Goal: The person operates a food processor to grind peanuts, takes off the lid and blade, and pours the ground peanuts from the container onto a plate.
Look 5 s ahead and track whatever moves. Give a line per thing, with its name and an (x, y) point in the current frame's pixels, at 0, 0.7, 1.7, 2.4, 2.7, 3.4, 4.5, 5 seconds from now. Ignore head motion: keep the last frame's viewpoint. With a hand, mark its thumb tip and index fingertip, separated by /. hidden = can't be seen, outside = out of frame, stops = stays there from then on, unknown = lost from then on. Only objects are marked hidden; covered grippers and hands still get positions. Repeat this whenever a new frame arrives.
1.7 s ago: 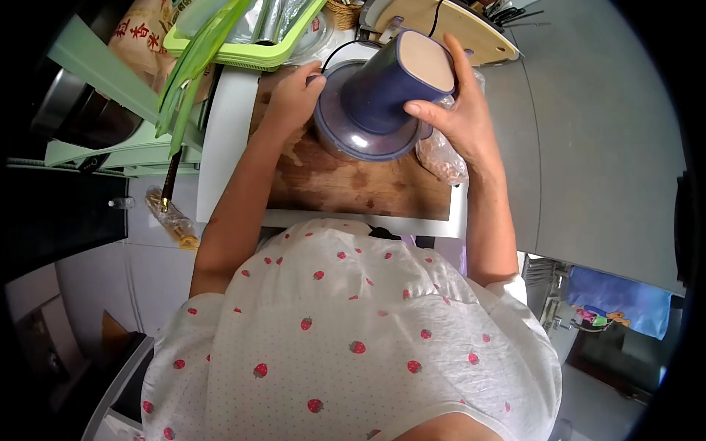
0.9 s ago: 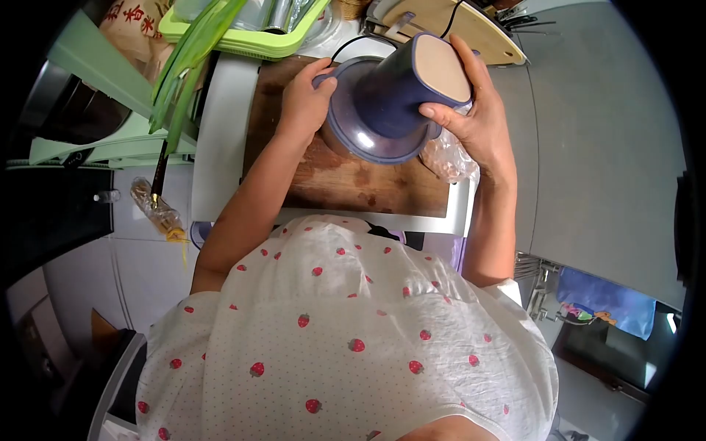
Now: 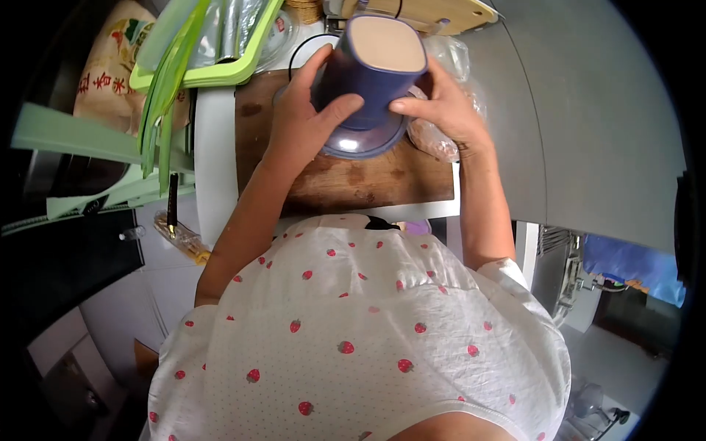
purple food processor: (364, 88) (369, 91) (365, 91) (349, 91) (349, 90) (366, 98) stops
left hand: (360, 99)/(332, 51) (350, 106)/(333, 36) (376, 110)/(325, 29) (298, 53)/(298, 43) (289, 96)/(286, 79) (295, 118)/(293, 131) stops
right hand: (393, 110)/(399, 41) (398, 106)/(415, 58) (415, 108)/(412, 99) (424, 90)/(415, 90) (411, 104)/(404, 100) (394, 45)/(394, 26) (378, 57)/(387, 14) (377, 57)/(390, 12)

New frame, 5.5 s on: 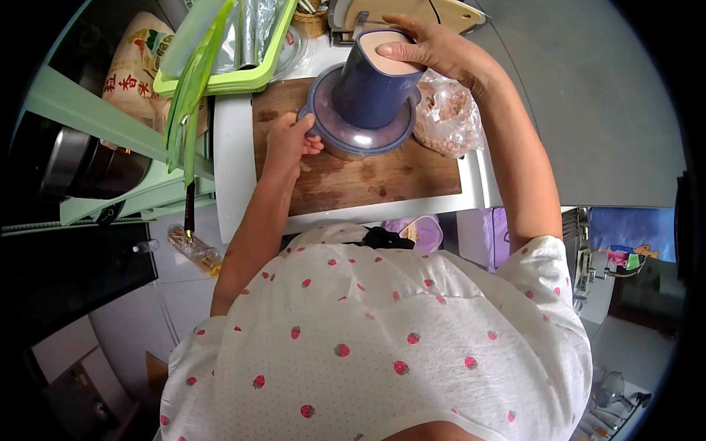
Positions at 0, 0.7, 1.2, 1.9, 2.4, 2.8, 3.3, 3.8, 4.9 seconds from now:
right hand: (380, 53)/(387, 21) (384, 50)/(392, 18) (387, 51)/(397, 17) (395, 44)/(402, 15) (392, 53)/(396, 19) (388, 52)/(398, 16) (391, 54)/(397, 18) (391, 48)/(400, 17) (390, 47)/(393, 19)

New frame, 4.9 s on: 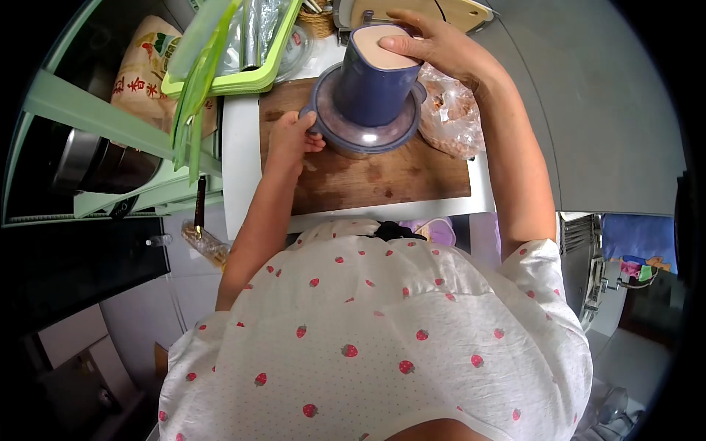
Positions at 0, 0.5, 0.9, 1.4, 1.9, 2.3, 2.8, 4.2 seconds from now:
right hand: (383, 44)/(390, 16) (379, 49)/(390, 15) (383, 41)/(394, 12) (383, 39)/(397, 13) (384, 39)/(398, 8) (386, 40)/(404, 5) (386, 41)/(400, 7) (383, 42)/(393, 4)

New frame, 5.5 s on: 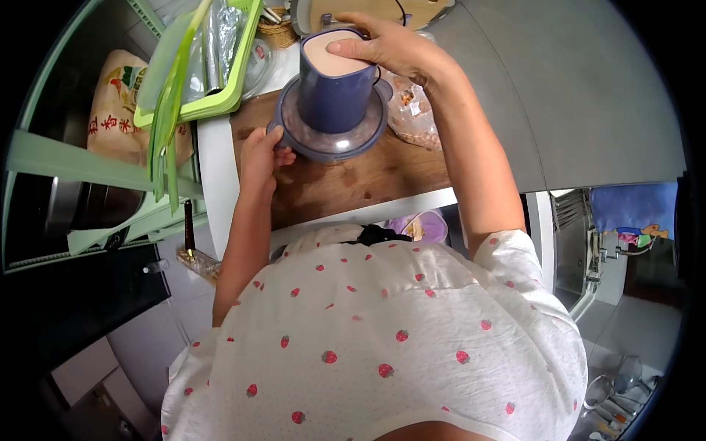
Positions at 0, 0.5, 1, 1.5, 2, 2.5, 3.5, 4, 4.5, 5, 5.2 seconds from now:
purple food processor: (333, 96) (333, 96) (333, 95) (333, 96) (333, 94) (334, 94) (333, 95) (335, 95) (324, 101) (316, 102) (315, 102)
clear plastic bag of peanuts: (415, 111) (415, 111) (415, 111) (415, 111) (415, 111) (415, 111) (415, 111) (415, 111) (415, 111) (426, 94) (416, 94)
right hand: (327, 53)/(338, 20) (330, 55)/(339, 23) (332, 47)/(343, 19) (331, 51)/(336, 27) (334, 47)/(340, 19) (333, 48)/(342, 19) (335, 39)/(342, 17) (340, 39)/(343, 23) (344, 45)/(356, 20) (429, 106)/(432, 93) (429, 98)/(434, 84)

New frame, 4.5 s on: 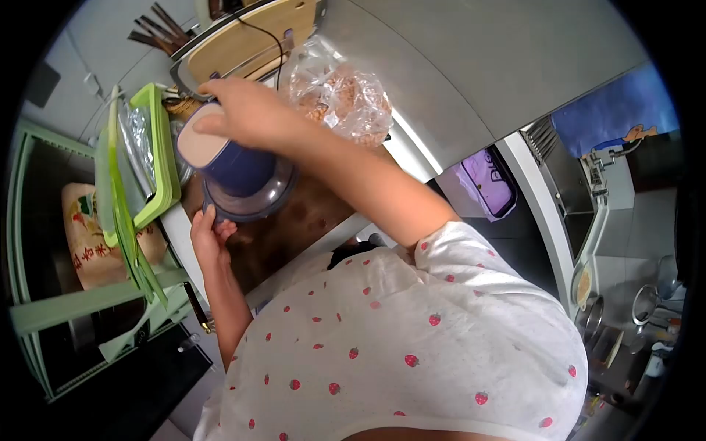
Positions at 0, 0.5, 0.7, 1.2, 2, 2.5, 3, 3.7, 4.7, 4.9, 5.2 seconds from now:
clear plastic bag of peanuts: (340, 97) (335, 102) (331, 104) (326, 109) (334, 109) (329, 108) (329, 97) (327, 92) (311, 125) stops
right hand: (203, 128)/(209, 92) (333, 119)/(329, 104) (337, 106)/(335, 90) (337, 87)/(337, 84) (333, 140)/(332, 85) (342, 94)/(338, 81) (348, 45)/(343, 40) (346, 50)/(339, 42) (189, 138)/(192, 107) (188, 147)/(192, 113) (191, 141)/(189, 102)

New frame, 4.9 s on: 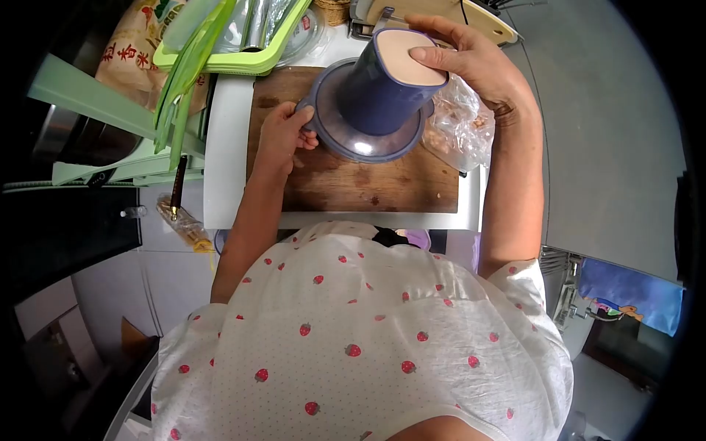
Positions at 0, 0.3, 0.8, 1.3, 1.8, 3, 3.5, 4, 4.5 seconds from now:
right hand: (410, 52)/(409, 27) (414, 50)/(415, 16) (414, 57)/(420, 20) (408, 53)/(412, 8) (413, 49)/(421, 11) (408, 55)/(417, 18) (408, 54)/(417, 19) (418, 50)/(417, 20) (404, 56)/(404, 24)

